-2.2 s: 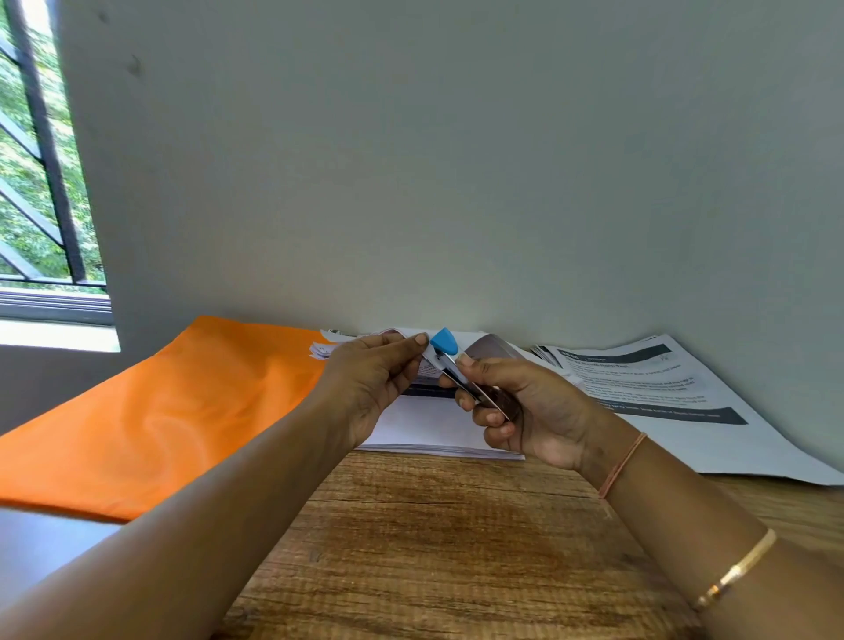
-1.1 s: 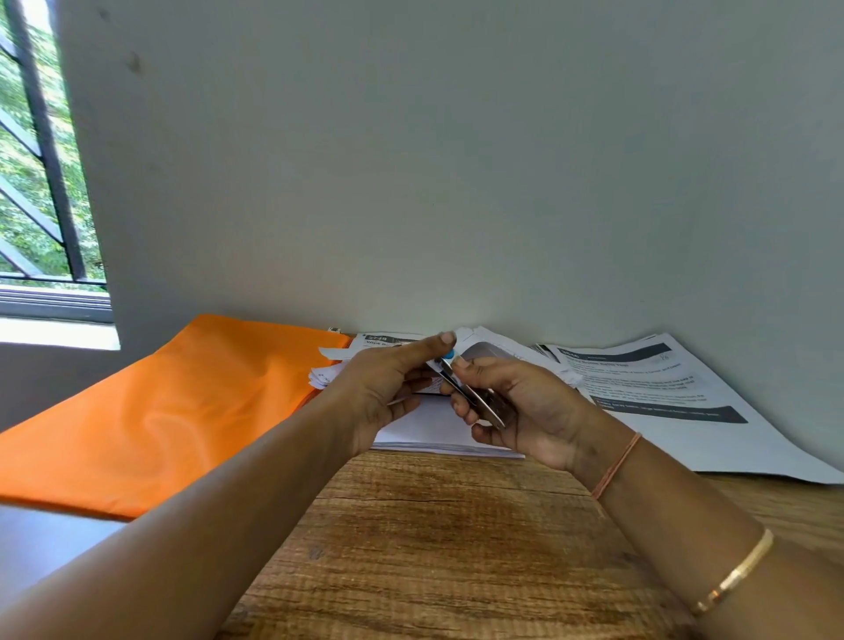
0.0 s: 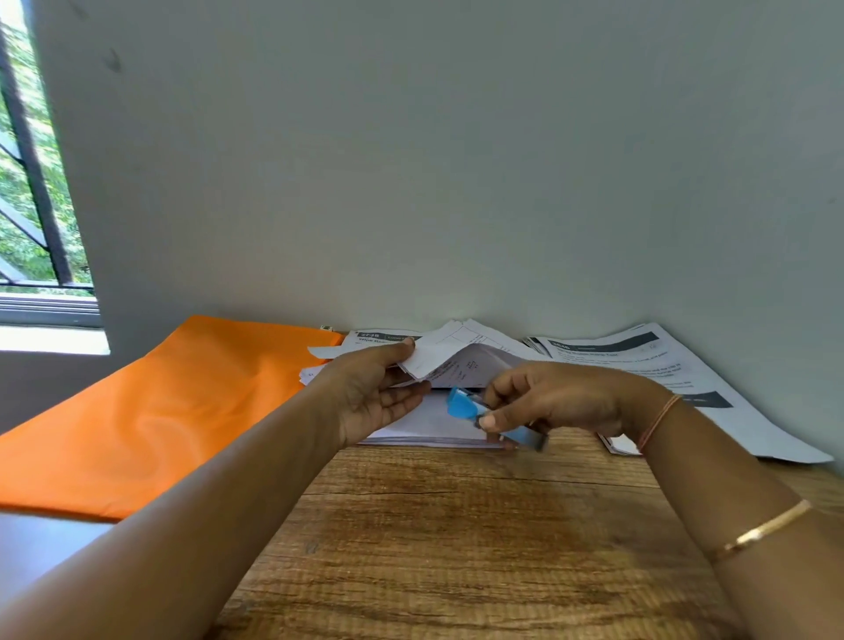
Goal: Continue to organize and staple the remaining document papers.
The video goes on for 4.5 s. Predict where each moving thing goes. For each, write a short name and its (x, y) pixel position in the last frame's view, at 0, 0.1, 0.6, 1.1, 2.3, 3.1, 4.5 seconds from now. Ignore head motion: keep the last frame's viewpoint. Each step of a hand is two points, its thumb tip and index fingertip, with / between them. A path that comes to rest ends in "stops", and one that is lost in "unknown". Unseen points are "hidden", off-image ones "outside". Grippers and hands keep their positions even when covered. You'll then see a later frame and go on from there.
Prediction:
blue and silver stapler: (494, 420) (520, 415) (571, 447) stops
paper bundle with printed tables: (446, 355) (447, 354) (461, 355) (458, 351) (476, 214) (428, 259) (443, 360)
left hand: (418, 347)/(419, 354) (419, 348)/(418, 354) (416, 341)/(413, 346) (419, 336)/(413, 350) (378, 199)/(400, 192) (419, 74)/outside (485, 428)/(445, 370)
right hand: (476, 424)/(481, 429) (495, 417)/(513, 424) (545, 444)/(572, 440) (479, 373)/(479, 335) (496, 338)/(521, 271) (532, 287)/(498, 298) (538, 419)/(532, 398)

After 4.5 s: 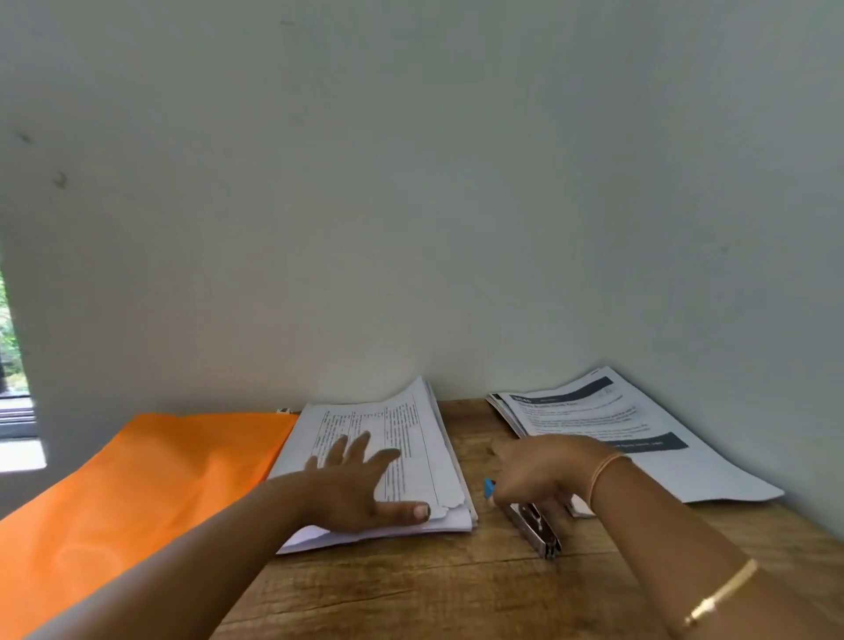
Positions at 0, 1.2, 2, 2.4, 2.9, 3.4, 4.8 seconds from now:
blue and silver stapler: (526, 520) (481, 449) (481, 449) (476, 447) (554, 425) (575, 436) (575, 436)
paper bundle with printed tables: (376, 451) (384, 482) stops
stack of dark-banded printed sheets: (626, 435) (618, 443) (520, 370) (391, 357) (389, 402) (407, 410) (312, 459)
printed sheet numbered 3646: hidden hidden hidden hidden hidden (405, 411) (465, 473)
left hand: (436, 513)/(403, 446) (579, 462)/(565, 448) (452, 414)/(455, 390) (329, 405)/(334, 383) (327, 448)/(329, 421) (350, 462)/(346, 435) (259, 419)/(268, 417)
right hand: (497, 490)/(491, 465) (629, 444)/(644, 432) (629, 378)/(632, 397) (469, 450)/(461, 444) (568, 441)/(549, 434) (511, 398)/(507, 406) (535, 452)/(526, 455)

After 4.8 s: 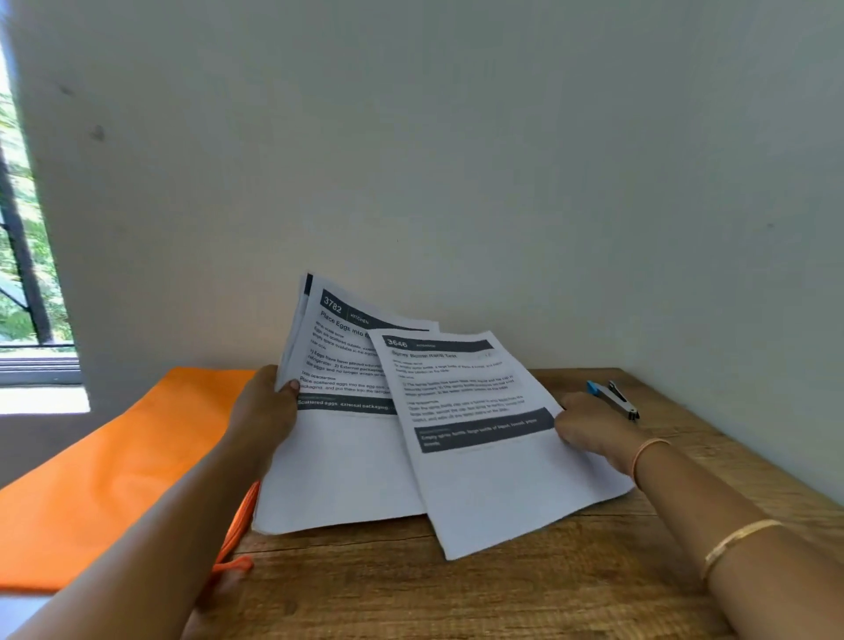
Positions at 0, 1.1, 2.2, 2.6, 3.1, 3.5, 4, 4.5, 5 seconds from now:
stack of dark-banded printed sheets: (347, 412) (303, 406) (336, 467) (256, 497) (356, 482) stops
printed sheet numbered 3646: (488, 435) (535, 466) (648, 490) stops
printed sheet numbered 3762: (350, 402) (299, 399) (334, 446) (361, 458) (482, 410) (534, 450) (532, 462) (532, 461) (542, 494)
Dressing Table mirror cleaning sheet: hidden hidden hidden (339, 473) (339, 473) (339, 473) (348, 470) (331, 458) (332, 385)
left hand: (293, 374)/(301, 372) (215, 372)/(220, 372) (286, 422)/(270, 422) (263, 426)/(253, 430) (291, 411)/(272, 383) (299, 438)/(280, 417) (254, 423)/(255, 405) (234, 407)/(232, 401) (229, 340)/(228, 349)
right hand: (557, 420)/(547, 423) (452, 470)/(453, 428) (437, 433)/(445, 437) (447, 411)/(466, 441) (572, 410)/(564, 413) (598, 418)/(588, 413) (471, 414)/(497, 392) (441, 469)/(468, 433) (441, 379)/(453, 360)

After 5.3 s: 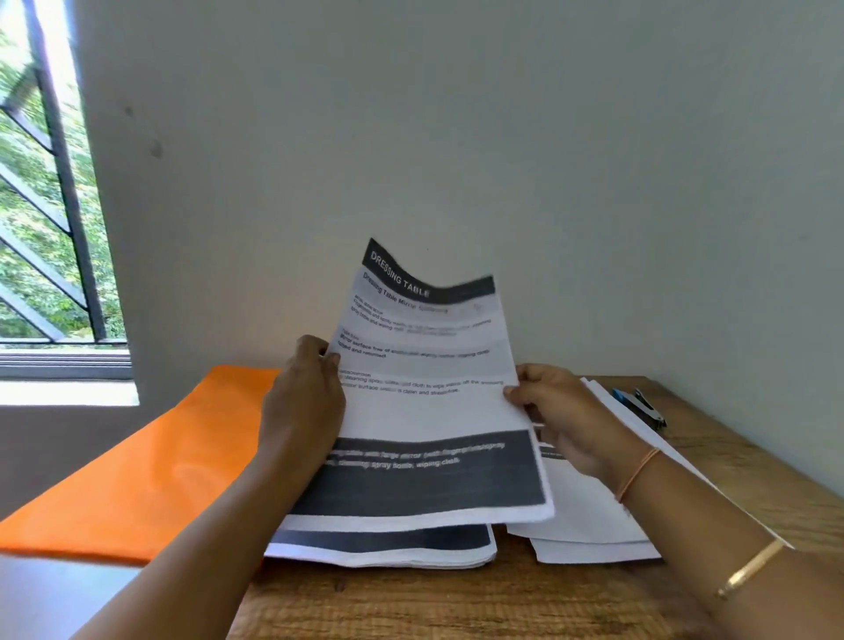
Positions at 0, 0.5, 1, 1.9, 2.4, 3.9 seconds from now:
Dressing Table mirror cleaning sheet: (419, 396) (558, 452) (560, 460) (570, 460) stops
Dressing Table nail polish sheet: (382, 541) (382, 541) (382, 541) (397, 471) (396, 469) (518, 404)
left hand: (328, 348)/(326, 350) (372, 435)/(339, 402) (364, 444)/(322, 425) (342, 439)/(335, 400) (337, 445)/(320, 401) (357, 372)/(359, 385)
right hand: (507, 393)/(492, 384) (616, 424)/(594, 420) (478, 430)/(502, 406) (483, 465)/(507, 430) (446, 452)/(451, 402) (579, 405)/(549, 363)

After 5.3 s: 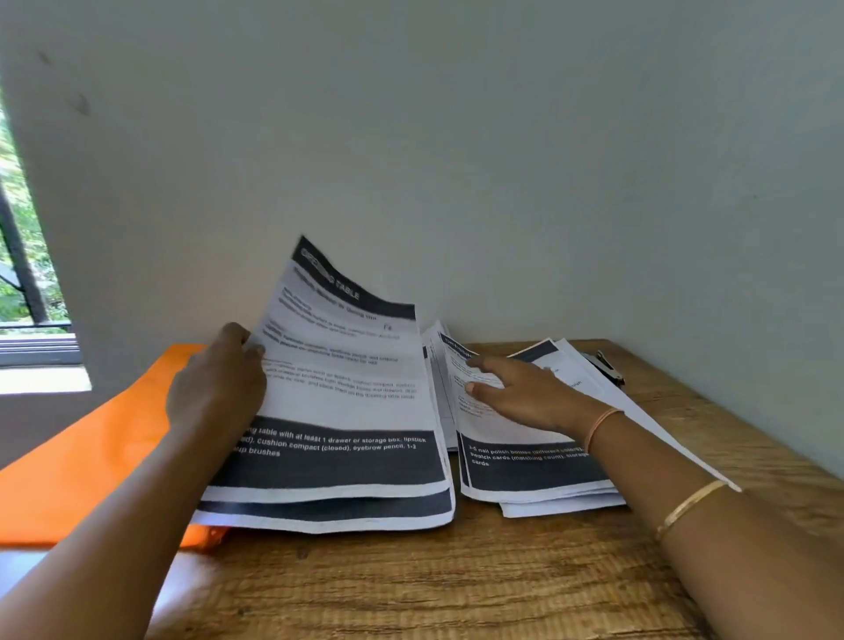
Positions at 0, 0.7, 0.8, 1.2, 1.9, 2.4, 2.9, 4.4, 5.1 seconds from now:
Dressing Table makeup sheet: (343, 389) (371, 372) (376, 372) (400, 356) (533, 411) (534, 420) (539, 406) stops
Dressing Table spray cleaning sheet: (343, 509) (343, 509) (343, 509) (343, 509) (343, 509) (343, 509) (363, 434) (308, 356) (340, 362)
left hand: (248, 341)/(246, 345) (293, 340)/(285, 322) (295, 339)/(278, 311) (293, 345)/(279, 315) (326, 415)/(283, 364) (326, 414)/(288, 362) (288, 395)/(284, 342) (211, 316)/(210, 308) (245, 315)/(243, 298)
right hand: (462, 376)/(463, 354) (459, 361)/(455, 336) (464, 369)/(457, 341) (485, 370)/(469, 353) (584, 379)/(565, 376) (467, 394)/(487, 357) (463, 412)/(473, 379) (425, 364)/(425, 326) (432, 368)/(417, 355)

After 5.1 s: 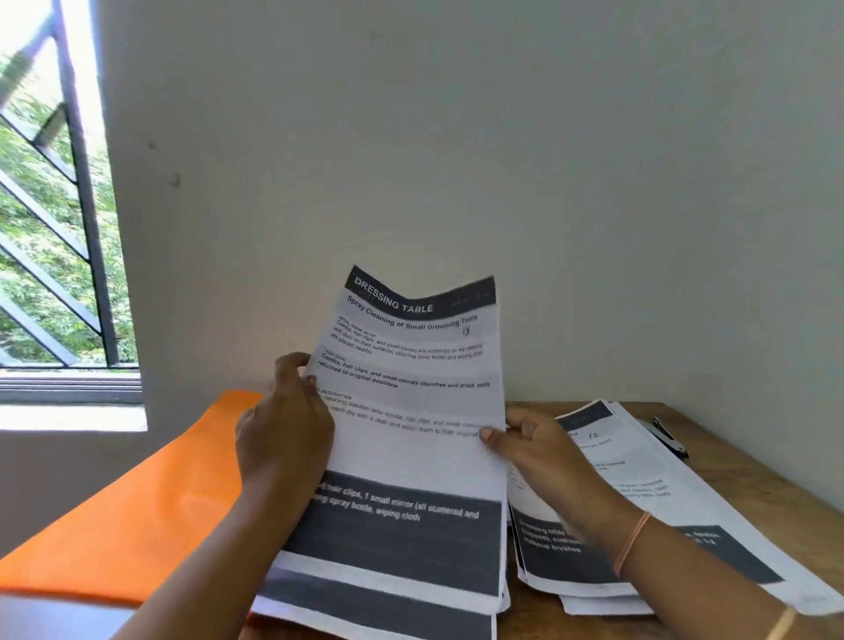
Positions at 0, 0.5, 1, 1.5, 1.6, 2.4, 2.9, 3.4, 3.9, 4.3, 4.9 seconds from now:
Dressing Table spray cleaning sheet: (402, 435) (540, 405) (582, 487) (582, 489) (580, 489) (588, 497) (619, 507) stops
Living Room printed sheet: (376, 610) (376, 610) (376, 610) (376, 610) (376, 610) (376, 610) (391, 517) (397, 515) (401, 458) (410, 446) (455, 425)
left hand: (303, 373)/(301, 357) (381, 431)/(366, 398) (395, 487)/(361, 451) (386, 488)/(344, 463) (385, 487)/(343, 464) (364, 478)/(328, 449) (362, 478)/(331, 439) (320, 453)/(315, 402) (298, 394)/(301, 378) (299, 389)/(303, 370) (331, 407)/(342, 370)
right hand: (481, 434)/(466, 420) (613, 419)/(604, 417) (644, 464)/(629, 460) (608, 479)/(639, 439) (614, 474)/(637, 441) (548, 456)/(565, 432) (489, 487)/(509, 446) (482, 473)/(510, 443) (488, 437)/(500, 422) (496, 412)/(486, 424) (524, 422)/(510, 408)

